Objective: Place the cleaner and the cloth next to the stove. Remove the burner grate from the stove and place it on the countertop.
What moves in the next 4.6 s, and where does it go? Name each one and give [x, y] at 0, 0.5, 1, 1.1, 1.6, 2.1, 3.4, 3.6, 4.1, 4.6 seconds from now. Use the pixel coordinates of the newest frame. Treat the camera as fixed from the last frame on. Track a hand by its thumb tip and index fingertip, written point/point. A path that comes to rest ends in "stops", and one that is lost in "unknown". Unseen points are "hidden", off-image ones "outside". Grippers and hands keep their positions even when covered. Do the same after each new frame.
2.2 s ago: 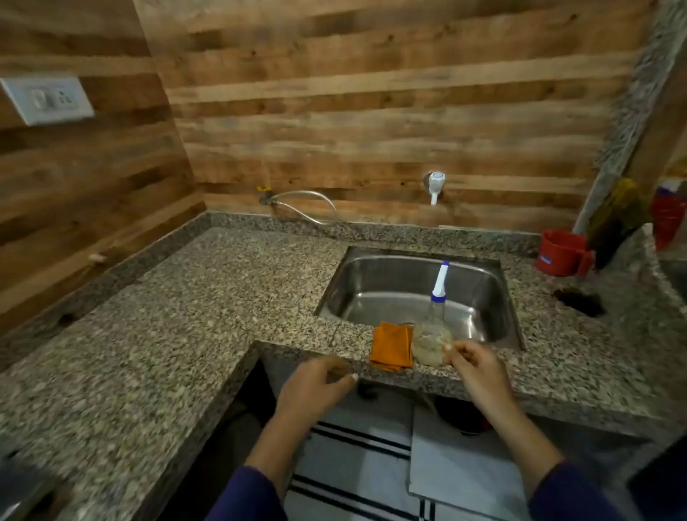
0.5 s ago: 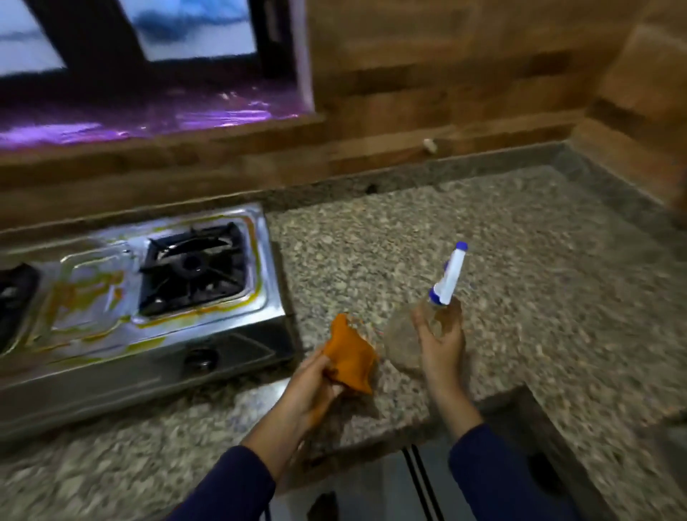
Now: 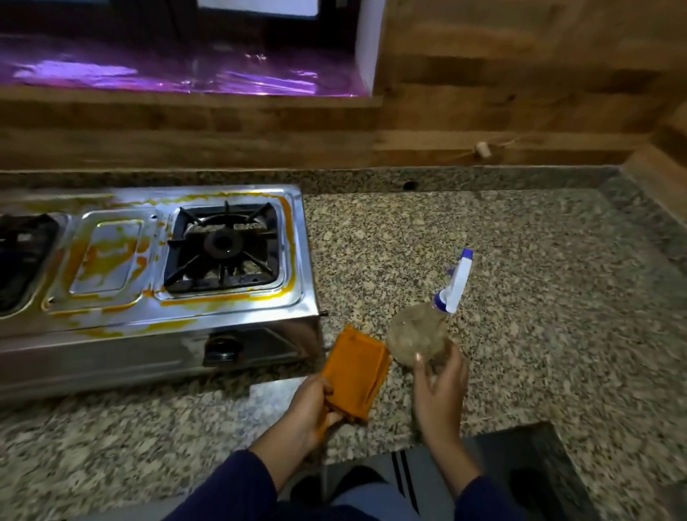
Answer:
orange cloth: [355, 372] [354, 381] [327, 392] stops
black square burner grate: [223, 246] [223, 246] [223, 246] [225, 246] [216, 241] [177, 240] outside outside outside outside
black square burner grate: [21, 258] [21, 258] [21, 258] [21, 258] [21, 258] [14, 266] outside outside outside outside
left hand: [333, 394]/[340, 377] [338, 415]/[318, 378] [196, 391]/[192, 348] [182, 394]/[183, 351] [109, 375]/[123, 333] outside outside outside outside outside
right hand: [419, 357]/[444, 336] [405, 384]/[438, 355] [256, 272]/[261, 262] [248, 265]/[259, 259] [251, 256]/[248, 269] [199, 267]/[203, 264] outside outside outside outside

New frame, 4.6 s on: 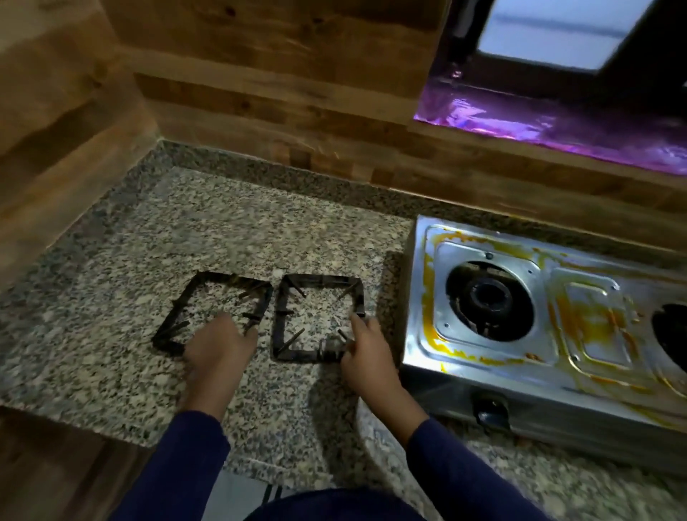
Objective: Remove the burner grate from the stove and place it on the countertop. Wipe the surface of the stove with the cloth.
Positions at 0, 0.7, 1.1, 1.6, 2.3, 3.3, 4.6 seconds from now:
black square burner grate: [319, 317] hidden hidden hidden [336, 318] stops
black square burner grate: [214, 314] hidden hidden hidden hidden hidden [243, 317]
left hand: [252, 323]/[226, 334] outside outside outside outside [655, 469]/[680, 449] outside
right hand: [351, 348]/[347, 314] outside outside outside outside outside/[661, 359] outside

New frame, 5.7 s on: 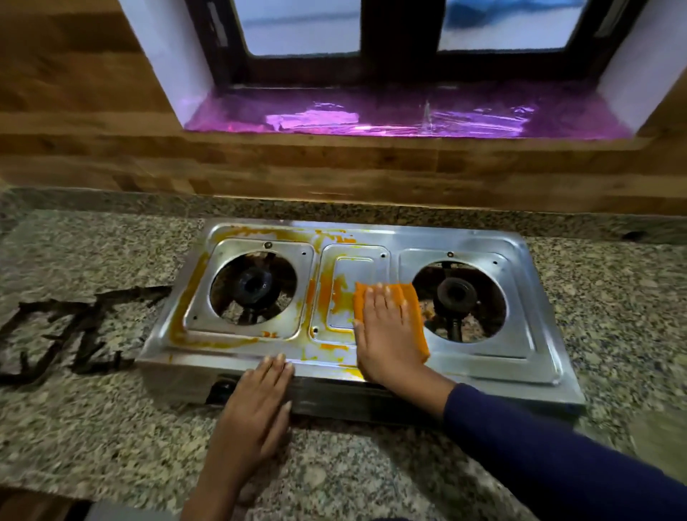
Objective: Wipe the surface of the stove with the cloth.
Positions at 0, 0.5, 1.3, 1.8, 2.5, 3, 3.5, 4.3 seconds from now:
orange cloth: [391, 316] [338, 233] [317, 341] [289, 338] [489, 363] [269, 331] [308, 342] [296, 325]
left hand: [287, 400]/[286, 366] [277, 404]/[287, 368] [239, 397]/[260, 375] [229, 350]/[245, 334] [273, 376]/[284, 356] [213, 366]/[232, 338] [333, 349]/[324, 314] [315, 329]/[299, 298]
right hand: [358, 317]/[371, 288] [317, 237]/[321, 214] [279, 341]/[302, 306] [262, 347]/[280, 310] [462, 376]/[471, 343] [242, 360]/[250, 321] [411, 320]/[409, 294] [449, 321]/[447, 297]

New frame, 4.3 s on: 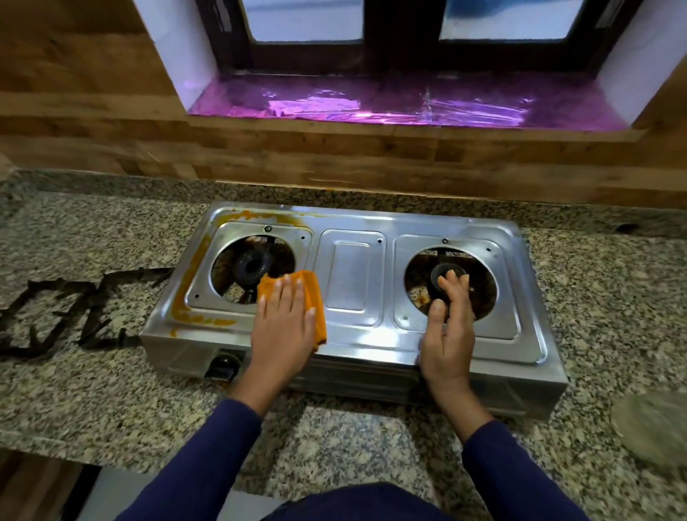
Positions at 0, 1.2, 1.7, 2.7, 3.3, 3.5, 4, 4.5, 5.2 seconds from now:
orange cloth: [293, 304] [259, 325] [179, 288] [335, 222] [221, 213] [201, 240] [177, 304] [313, 311] [336, 235]
left hand: [311, 308]/[296, 279] [265, 332]/[267, 302] [186, 288]/[191, 258] [343, 227]/[345, 200] [228, 218]/[230, 194] [208, 247]/[214, 224] [181, 308]/[193, 304] [302, 293]/[311, 286] [177, 323]/[145, 300]
right hand: [438, 301]/[438, 279] [309, 293]/[314, 274] [261, 283]/[275, 268] [276, 282]/[283, 269] [256, 275]/[276, 266] [261, 281]/[269, 270] [254, 307]/[244, 305] [323, 296]/[330, 283] [315, 242]/[346, 224]

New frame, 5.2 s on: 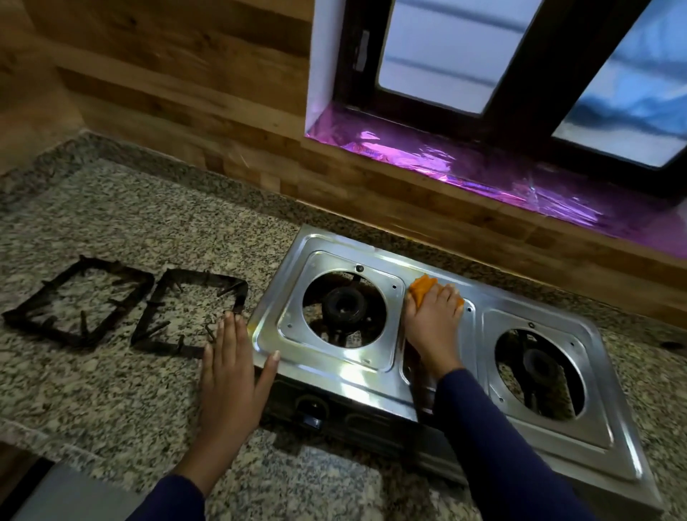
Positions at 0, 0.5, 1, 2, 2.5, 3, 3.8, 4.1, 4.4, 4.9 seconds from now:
orange cloth: [432, 293] [310, 237] [230, 347] [409, 364] [297, 341] [404, 312] [618, 452] [661, 504] outside outside
left hand: [274, 355]/[238, 319] [278, 356]/[238, 313] [178, 336]/[186, 306] [242, 286]/[278, 294] [239, 283]/[276, 299] [293, 341]/[278, 304] [569, 455]/[549, 401] [644, 520]/[618, 462] [624, 516]/[616, 464] [619, 517]/[614, 464]
right hand: [411, 296]/[440, 284] [289, 241]/[309, 222] [226, 388]/[216, 361] [378, 373]/[389, 360] [279, 367]/[285, 339] [383, 326]/[394, 307] [623, 481]/[623, 455] outside/[672, 500] outside outside

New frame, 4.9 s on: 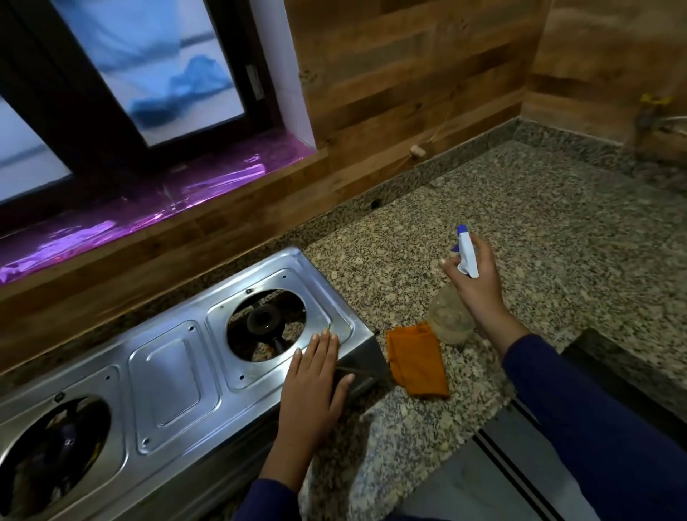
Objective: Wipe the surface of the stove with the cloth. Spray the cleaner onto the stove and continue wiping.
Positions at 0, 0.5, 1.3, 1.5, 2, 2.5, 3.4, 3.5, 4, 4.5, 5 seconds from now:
clear spray bottle with white and blue nozzle: [455, 304] [452, 343] [400, 424] [366, 438] [323, 484] [222, 517] [351, 477] [367, 459] [437, 404] [465, 364] [474, 311]
left hand: [349, 372]/[334, 337] [350, 371]/[334, 335] [226, 433]/[201, 408] [185, 462]/[161, 434] outside/[96, 483] outside [159, 484]/[152, 447] [182, 464]/[181, 428] [285, 380]/[268, 358] [326, 351]/[299, 332] [327, 355]/[302, 334]
right hand: [444, 259]/[468, 236] [421, 305]/[405, 290] [323, 419]/[310, 417] [283, 425]/[277, 421] outside outside [206, 497]/[201, 489] [241, 469]/[238, 456] [368, 372]/[365, 362] [434, 322]/[423, 307] [454, 270]/[462, 250]

